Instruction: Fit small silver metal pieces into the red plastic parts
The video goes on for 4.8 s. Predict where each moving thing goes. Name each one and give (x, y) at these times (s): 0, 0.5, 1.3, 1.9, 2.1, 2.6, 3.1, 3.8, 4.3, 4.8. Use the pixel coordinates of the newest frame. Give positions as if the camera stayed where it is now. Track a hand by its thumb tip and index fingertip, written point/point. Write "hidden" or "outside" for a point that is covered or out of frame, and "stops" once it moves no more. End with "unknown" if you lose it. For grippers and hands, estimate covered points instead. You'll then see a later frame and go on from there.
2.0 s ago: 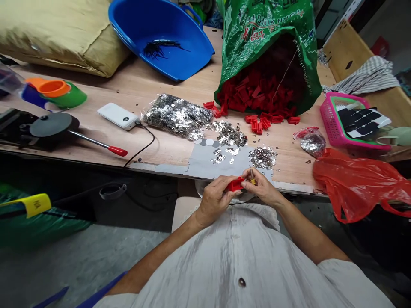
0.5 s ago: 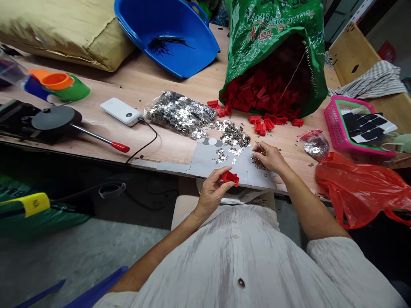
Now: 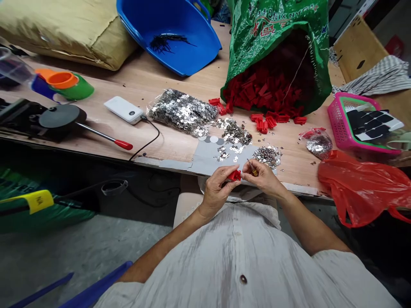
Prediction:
red plastic part: (235, 175) (234, 174) (227, 174) (227, 174) (225, 175) (232, 181) (226, 191) hidden hidden hidden
red plastic part: hidden hidden hidden hidden hidden hidden (272, 122) (270, 124) (231, 178) (226, 178)
yellow-handled metal pick: (252, 169) (255, 168) (238, 178) (236, 179) (238, 176) hidden hidden hidden hidden hidden
left hand: (240, 182)/(239, 167) (237, 179)/(235, 163) (233, 179)/(235, 169) (234, 180)/(234, 172) (234, 179)/(231, 170) (228, 171)/(231, 176) (226, 182)/(223, 187) (231, 192)/(232, 188) (233, 175)/(233, 170) (223, 175)/(227, 165)
right hand: (240, 176)/(245, 174) (246, 171)/(246, 175) (242, 179)/(236, 178) (239, 180)/(234, 180) (240, 179)/(235, 176) (239, 185)/(232, 175) (254, 156)/(250, 151) (269, 131)/(272, 132) (247, 166)/(247, 169) (266, 139)/(263, 140)

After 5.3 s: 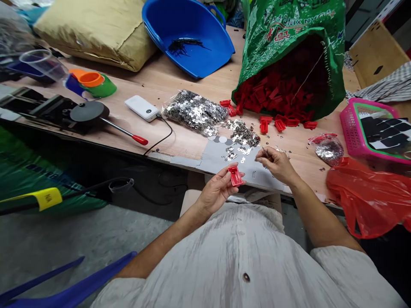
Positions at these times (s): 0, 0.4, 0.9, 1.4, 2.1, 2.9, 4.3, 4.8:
yellow-handled metal pick: (265, 153) (265, 160) (264, 169) hidden hidden hidden hidden (247, 173)
left hand: (233, 174)/(237, 165) (231, 170)/(242, 182) (235, 175)/(238, 165) (237, 175)/(239, 163) (237, 182)/(229, 170) (238, 179)/(236, 167) (238, 176)/(233, 163) (240, 179)/(238, 167)
right hand: (257, 159)/(257, 159) (245, 182)/(243, 183) (251, 173)/(251, 175) (248, 183)/(244, 185) (250, 169)/(248, 167) (246, 177)/(240, 173) (247, 167)/(244, 167) (245, 173)/(240, 173)

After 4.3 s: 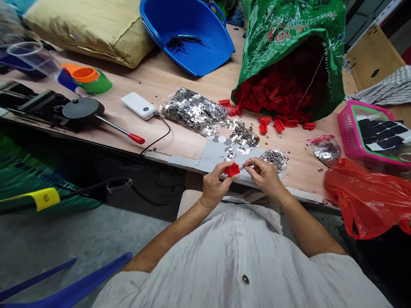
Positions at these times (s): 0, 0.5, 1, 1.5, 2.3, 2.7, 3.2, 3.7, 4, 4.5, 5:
red plastic part: (232, 170) (235, 174) (239, 180) (238, 194) (213, 176) (218, 176) (221, 176) (232, 173) (233, 173) (237, 177) (231, 171)
yellow-handled metal pick: hidden (247, 174) (255, 173) (255, 186) hidden hidden hidden hidden hidden hidden hidden
left hand: (237, 177)/(233, 163) (240, 180)/(238, 167) (245, 186)/(244, 174) (244, 202)/(243, 186) (214, 179)/(207, 171) (220, 179)/(213, 171) (224, 179)/(218, 168) (233, 176)/(231, 162) (234, 174)/(234, 160) (239, 179)/(239, 165) (237, 177)/(238, 167)
right hand: (246, 168)/(244, 168) (244, 173)/(240, 174) (244, 177)/(249, 176) (246, 193)/(249, 188) (236, 180)/(230, 175) (238, 181)/(233, 180) (246, 177)/(239, 177) (243, 173)/(243, 174) (242, 179)/(241, 179) (243, 185)/(243, 181) (248, 177)/(243, 172)

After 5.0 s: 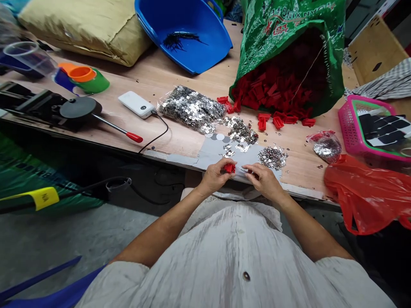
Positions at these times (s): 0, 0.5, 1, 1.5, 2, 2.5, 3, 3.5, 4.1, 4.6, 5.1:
red plastic part: (229, 169) (230, 169) (230, 169) (229, 168) (235, 175) (231, 183) hidden hidden hidden hidden hidden
red plastic part: (262, 124) (262, 124) (262, 124) (262, 124) (262, 124) (262, 124) (262, 124) (247, 146) (233, 173) stops
left hand: (235, 174)/(236, 164) (235, 175)/(238, 165) (234, 174)/(238, 166) (236, 174)/(235, 165) (232, 167)/(232, 173) (230, 176)/(227, 180) (229, 184)/(220, 184) (236, 184)/(234, 170) (233, 178)/(231, 170) (231, 175)/(230, 166) (236, 180)/(237, 166)
right hand: (246, 174)/(241, 169) (244, 175)/(239, 173) (242, 174)/(238, 174) (244, 174)/(239, 171) (242, 180)/(234, 169) (248, 166)/(241, 163) (266, 136)/(263, 127) (251, 148)/(251, 150) (252, 147)/(250, 145) (260, 148)/(257, 144) (245, 171)/(243, 171)

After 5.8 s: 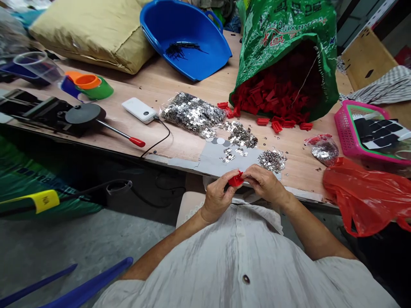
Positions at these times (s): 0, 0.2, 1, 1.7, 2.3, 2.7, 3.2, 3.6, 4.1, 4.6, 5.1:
red plastic part: (236, 180) (236, 180) (238, 184) (243, 189) (243, 181) (241, 180) (242, 178) (243, 174) (241, 177) (235, 174) (236, 172)
yellow-handled metal pick: hidden hidden (254, 175) (255, 182) hidden hidden hidden hidden hidden hidden (244, 178)
left hand: (238, 186)/(241, 173) (239, 186)/(242, 173) (242, 189)/(243, 177) (240, 197)/(244, 184) (238, 186)/(239, 173) (236, 184)/(237, 171) (238, 181)/(239, 169) (243, 176)/(242, 162) (241, 180)/(241, 166) (240, 182)/(238, 169) (240, 179)/(244, 168)
right hand: (246, 180)/(238, 179) (246, 180)/(238, 179) (244, 180)/(249, 179) (248, 191)/(248, 184) (287, 161)/(284, 159) (284, 159)/(283, 159) (285, 158)/(281, 157) (253, 175)/(253, 177) (245, 186)/(244, 187) (252, 179)/(244, 170) (248, 180)/(241, 177)

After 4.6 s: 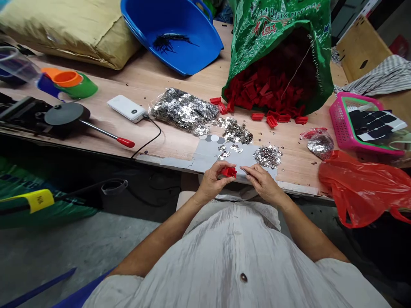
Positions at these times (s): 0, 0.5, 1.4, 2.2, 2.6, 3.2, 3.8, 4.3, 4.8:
red plastic part: (229, 172) (230, 170) (226, 168) (231, 176) (227, 182) hidden hidden hidden hidden
red plastic part: (272, 121) (272, 121) (272, 121) (272, 121) (272, 121) (271, 119) (228, 182) (221, 183) (220, 176)
small flat silver metal piece: hidden hidden hidden hidden hidden hidden hidden (238, 146) (243, 159)
left hand: (235, 179)/(232, 167) (235, 177)/(239, 166) (235, 174)/(231, 165) (224, 169)/(229, 172) (225, 174)/(227, 176) (223, 186)/(218, 184) (227, 180)/(226, 176) (225, 187)/(219, 179) (223, 180)/(218, 170)
right hand: (247, 176)/(239, 168) (244, 177)/(236, 174) (243, 175)/(238, 170) (240, 175)/(230, 171) (232, 181)/(226, 180) (268, 132)/(267, 127) (238, 165)/(234, 164) (240, 145)/(238, 145) (248, 158)/(245, 156)

